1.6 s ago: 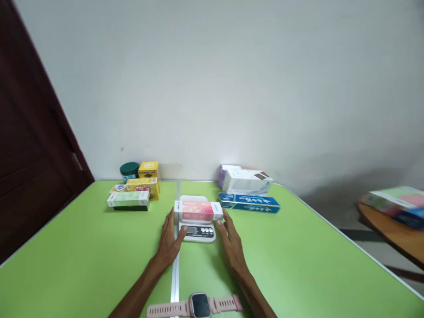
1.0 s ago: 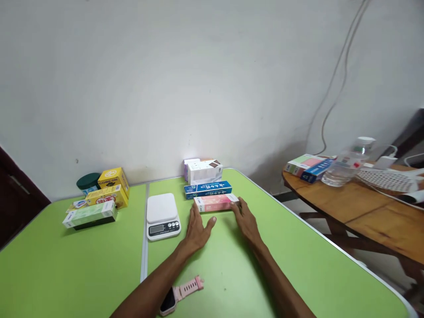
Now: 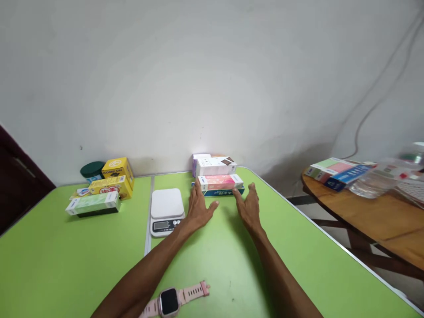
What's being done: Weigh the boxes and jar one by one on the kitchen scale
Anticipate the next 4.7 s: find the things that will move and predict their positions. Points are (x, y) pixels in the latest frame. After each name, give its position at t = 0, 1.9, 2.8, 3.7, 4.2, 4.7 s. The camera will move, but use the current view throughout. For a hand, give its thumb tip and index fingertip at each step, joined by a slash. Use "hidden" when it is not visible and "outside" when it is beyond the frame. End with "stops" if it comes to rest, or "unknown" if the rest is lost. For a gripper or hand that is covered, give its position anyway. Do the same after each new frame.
light green and white toothpaste box: (93, 203) (93, 203) (201, 190) (220, 178) stops
left hand: (217, 203)/(198, 181) (145, 221)/(141, 206) (191, 217)/(177, 191) (182, 216)/(172, 192) (89, 214)/(74, 213) (86, 215)/(76, 211)
right hand: (233, 189)/(247, 183) (200, 210)/(201, 201) (225, 197)/(227, 189) (218, 200)/(231, 188) (106, 219)/(117, 203) (107, 217)/(127, 200)

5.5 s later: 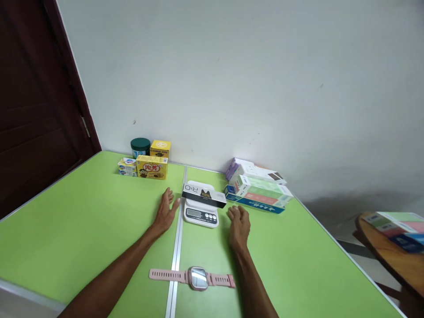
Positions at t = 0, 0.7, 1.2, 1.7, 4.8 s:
black and silver PRO box: (204, 195) (216, 191) (269, 182) stops
long yellow snack box: (152, 167) (152, 167) (152, 167) (152, 167) (256, 207)
left hand: (178, 199)/(170, 188) (202, 205)/(195, 185) (264, 194)/(248, 174) (236, 201)/(224, 179) (256, 221)/(237, 191)
right hand: (235, 207)/(236, 202) (237, 205)/(240, 195) (296, 189)/(298, 185) unknown

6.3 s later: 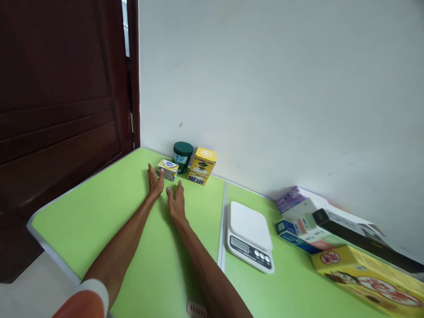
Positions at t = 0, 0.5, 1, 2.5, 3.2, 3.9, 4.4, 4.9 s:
long yellow snack box: (371, 283) (371, 283) (371, 283) (371, 283) (371, 283) (371, 283) (377, 280) (380, 283)
small white and yellow soap box: (168, 170) (169, 170) (195, 193) (258, 222) (307, 247) (320, 255) stops
left hand: (163, 169)/(150, 165) (162, 167)/(162, 164) (186, 190)/(184, 183) (238, 226)/(229, 194) (288, 253)/(281, 233) (310, 266)/(296, 245) (308, 264)/(297, 237) (239, 208)/(232, 197)
right hand: (170, 187)/(178, 181) (174, 171)/(175, 170) (205, 203)/(206, 192) (270, 238)/(280, 224) (305, 261)/(309, 237) outside/(414, 303) outside/(410, 310) (365, 308)/(334, 289)

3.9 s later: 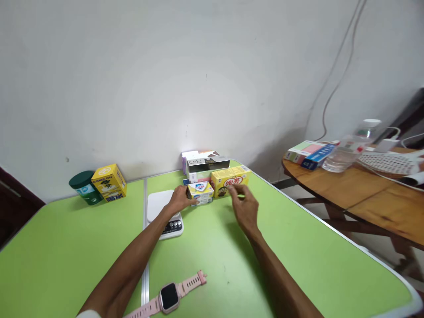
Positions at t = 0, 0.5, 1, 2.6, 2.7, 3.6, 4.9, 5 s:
yellow COME ON carton: (109, 182) (109, 182) (109, 182) (118, 184) (116, 184) (157, 196) stops
left hand: (199, 203)/(192, 196) (199, 203)/(190, 190) (145, 201)/(142, 195) (118, 197)/(109, 192) (120, 197)/(111, 192) (151, 213)/(145, 208) (151, 208)/(149, 188) (153, 210)/(149, 188)
right hand: (230, 186)/(231, 185) (238, 183)/(238, 188) (208, 209)/(206, 208) unknown

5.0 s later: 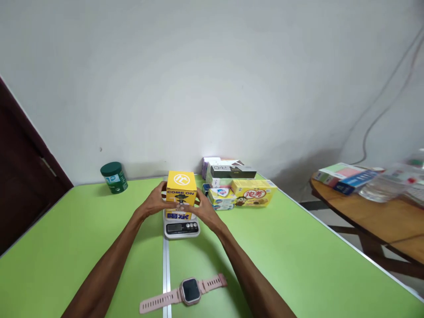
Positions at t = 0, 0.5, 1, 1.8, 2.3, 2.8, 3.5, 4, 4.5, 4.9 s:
yellow COME ON carton: (180, 194) (256, 211) (271, 206) (267, 206) stops
dark green jar: (114, 178) (114, 178) (114, 178) (114, 178) (117, 176) (112, 193) (172, 194) stops
left hand: (181, 206)/(176, 186) (265, 228)/(241, 199) (274, 224)/(252, 195) (125, 200)/(112, 195) (128, 186)/(112, 179) (124, 200)/(107, 197) (182, 208)/(168, 198) (151, 205)/(142, 198) (153, 210)/(141, 201) (182, 203)/(164, 187)
right hand: (181, 207)/(186, 185) (267, 225)/(263, 216) (278, 225)/(280, 218) (121, 220)/(126, 207) (122, 192)/(129, 179) (121, 214)/(125, 195) (181, 218)/(184, 198) (207, 220)/(207, 208) (208, 220)/(206, 212) (187, 216)/(188, 196)

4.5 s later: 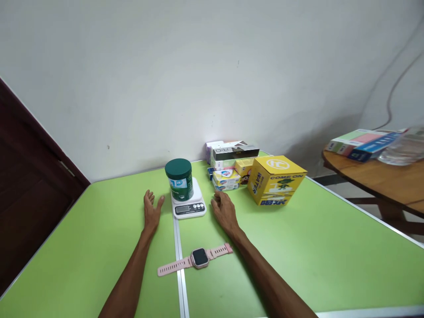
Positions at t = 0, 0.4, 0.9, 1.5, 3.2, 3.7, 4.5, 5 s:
yellow COME ON carton: (276, 180) (276, 180) (276, 180) (276, 180) (275, 213) (179, 180) (182, 178) (182, 179)
dark green jar: (180, 179) (177, 179) (196, 171) (234, 179) (237, 185) stops
left hand: (162, 196)/(150, 190) (186, 187)/(169, 174) (214, 183)/(196, 168) (249, 192)/(227, 177) (295, 280)/(240, 216) unknown
right hand: (214, 201)/(212, 193) (192, 198)/(192, 180) (214, 195)/(214, 176) (244, 202)/(248, 184) unknown

